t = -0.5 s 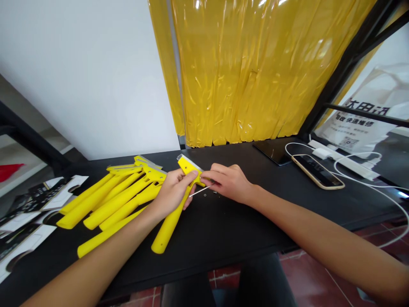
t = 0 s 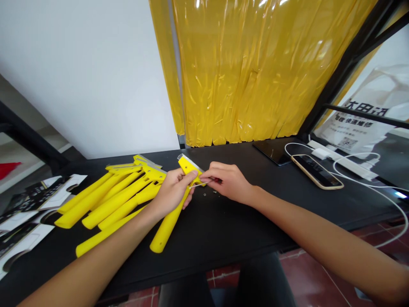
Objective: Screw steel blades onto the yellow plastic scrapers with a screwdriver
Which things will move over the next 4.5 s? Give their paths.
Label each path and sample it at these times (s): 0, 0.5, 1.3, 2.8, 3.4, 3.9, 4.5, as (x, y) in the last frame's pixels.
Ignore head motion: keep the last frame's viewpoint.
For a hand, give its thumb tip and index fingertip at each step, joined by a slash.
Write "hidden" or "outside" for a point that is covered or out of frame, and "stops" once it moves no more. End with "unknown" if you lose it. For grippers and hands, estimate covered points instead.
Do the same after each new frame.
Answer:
yellow plastic scraper with steel blade: (175, 204) (177, 205) (193, 175) (172, 191) (184, 206) (184, 207) (181, 196)
small red-handled screwdriver: (210, 182) (211, 167) (216, 164) (213, 188) (214, 173) (210, 170) (216, 158)
left hand: (200, 172)/(194, 187) (204, 176)/(195, 192) (202, 185)/(205, 172) (191, 163)/(184, 164) (206, 179)/(201, 179) (207, 180)/(202, 181) (200, 170)/(195, 172)
right hand: (206, 181)/(203, 182) (201, 183)/(205, 179) (206, 174)/(211, 176) (211, 193)/(212, 194) (205, 176)/(203, 177) (203, 178)/(206, 177) (216, 161)/(209, 155)

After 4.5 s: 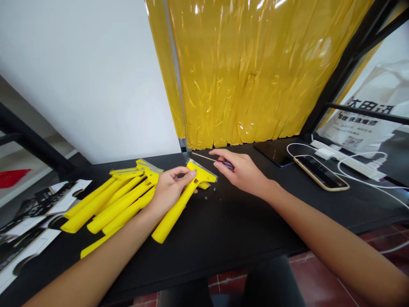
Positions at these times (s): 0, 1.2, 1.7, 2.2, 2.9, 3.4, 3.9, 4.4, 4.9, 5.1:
yellow plastic scraper with steel blade: (181, 200) (178, 198) (177, 198) (174, 196) (174, 192) stops
small red-handled screwdriver: (216, 161) (217, 165) (218, 167) (213, 165) (213, 163) (212, 164) stops
left hand: (201, 174)/(196, 175) (194, 169)/(189, 171) (193, 169)/(188, 171) (185, 166)/(181, 169) (182, 166)/(181, 170) (182, 166)/(180, 169) (181, 165)/(178, 169) (182, 166)/(180, 170) (182, 166)/(181, 169) (183, 167)/(184, 166)
right hand: (216, 164)/(209, 158) (217, 165)/(215, 168) (216, 168)/(211, 169) (218, 172)/(212, 165) (216, 167)/(215, 166) (214, 167)/(217, 169) (215, 166)/(218, 173) (211, 169)/(215, 170) (212, 170)/(213, 168) (214, 167)/(215, 172)

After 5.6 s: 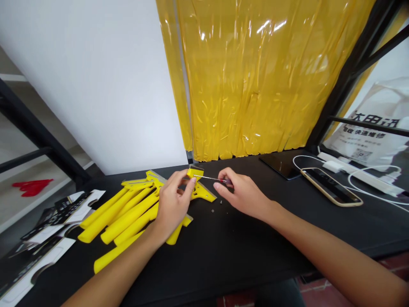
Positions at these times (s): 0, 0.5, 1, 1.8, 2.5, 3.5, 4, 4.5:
yellow plastic scraper with steel blade: (184, 203) (183, 203) (183, 202) (183, 203) (180, 202) (182, 211) (201, 214) (198, 207)
small red-handled screwdriver: (219, 180) (218, 178) (218, 178) (217, 181) (226, 179) (225, 190) (240, 163) (231, 184)
left hand: (195, 180)/(192, 174) (196, 182)/(192, 175) (194, 181)/(189, 173) (195, 182)/(193, 178) (195, 176)/(190, 172) (205, 185)/(201, 187) (209, 213)/(219, 209) (208, 202)/(212, 199)
right hand: (218, 184)/(221, 184) (219, 183)/(221, 183) (219, 182)/(220, 182) (218, 180)/(223, 193) (219, 186)/(221, 185) (216, 190)/(213, 189) (227, 167)/(226, 168) (220, 189)/(216, 187)

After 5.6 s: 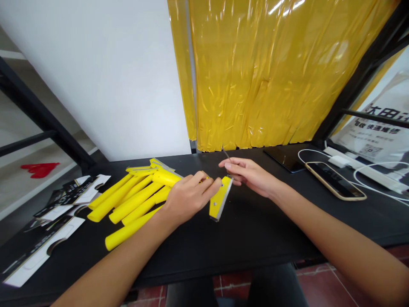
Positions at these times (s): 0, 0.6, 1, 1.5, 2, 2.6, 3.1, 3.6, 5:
yellow plastic scraper with steel blade: (203, 192) (193, 186) (187, 182) (179, 180) (192, 206) (199, 214) (198, 214) (199, 215) (192, 202)
small red-handled screwdriver: (231, 160) (229, 181) (227, 183) (245, 160) (239, 162) (225, 170) (223, 173) (222, 171) (229, 168)
left hand: (210, 187)/(219, 182) (198, 182)/(209, 174) (190, 179)/(201, 169) (197, 170)/(201, 169) (209, 173)/(214, 186) (217, 181)/(221, 195) (216, 182)/(220, 195) (216, 182)/(220, 194) (205, 170)/(207, 179)
right hand: (225, 167)/(221, 168) (225, 191)/(223, 190) (224, 193)/(223, 192) (226, 171)/(225, 169) (224, 174)/(222, 171) (219, 179)/(218, 181) (220, 183)/(219, 184) (220, 178)/(218, 174) (228, 173)/(227, 172)

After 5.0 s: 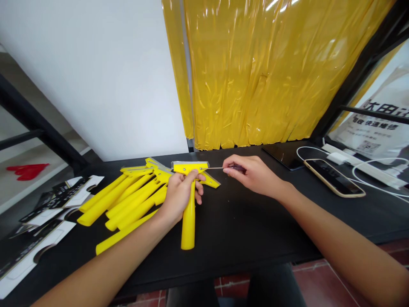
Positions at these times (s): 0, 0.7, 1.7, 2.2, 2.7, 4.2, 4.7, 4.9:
yellow plastic scraper with steel blade: (189, 203) (179, 190) (178, 188) stops
left hand: (203, 169)/(205, 179) (196, 171)/(194, 179) (191, 166)/(191, 173) (191, 165)/(190, 174) (190, 166)/(186, 179) (190, 166)/(187, 179) (191, 166)/(189, 178) (191, 167)/(190, 176)

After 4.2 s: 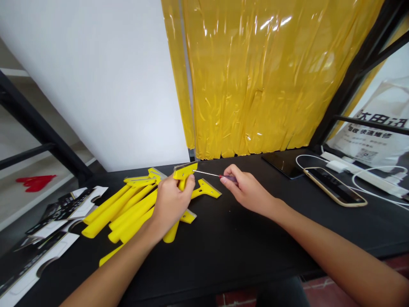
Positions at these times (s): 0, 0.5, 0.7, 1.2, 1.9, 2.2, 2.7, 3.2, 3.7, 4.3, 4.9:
yellow plastic scraper with steel blade: (180, 199) (180, 199) (179, 199) (179, 197) (176, 205) (191, 227) (193, 217) (182, 205) (183, 207) (203, 193) (199, 196)
small red-handled screwdriver: (220, 176) (221, 178) (221, 176) (219, 180) (259, 160) (259, 164) (252, 156) (227, 177) (223, 177) (240, 167) (234, 178)
yellow plastic scraper with steel blade: (152, 222) (152, 222) (152, 222) (152, 222) (152, 222) (152, 222) (152, 222) (152, 222) (152, 222) (152, 222) (137, 241)
left hand: (192, 177)/(189, 190) (193, 177)/(191, 188) (193, 178)/(192, 186) (194, 177)/(189, 190) (187, 173)/(189, 185) (212, 197)/(210, 196) (211, 190)/(211, 190) (198, 176)/(199, 186) (200, 178)/(199, 191) (222, 174)/(220, 180) (221, 179)/(218, 182)
right hand: (222, 180)/(225, 182) (224, 179)/(225, 186) (224, 179)/(226, 184) (221, 175)/(227, 190) (260, 164)/(261, 161) (262, 166)/(262, 165) (246, 158)/(245, 160) (227, 181)/(224, 181) (227, 172)/(225, 178) (242, 170)/(233, 161) (236, 178)/(233, 171)

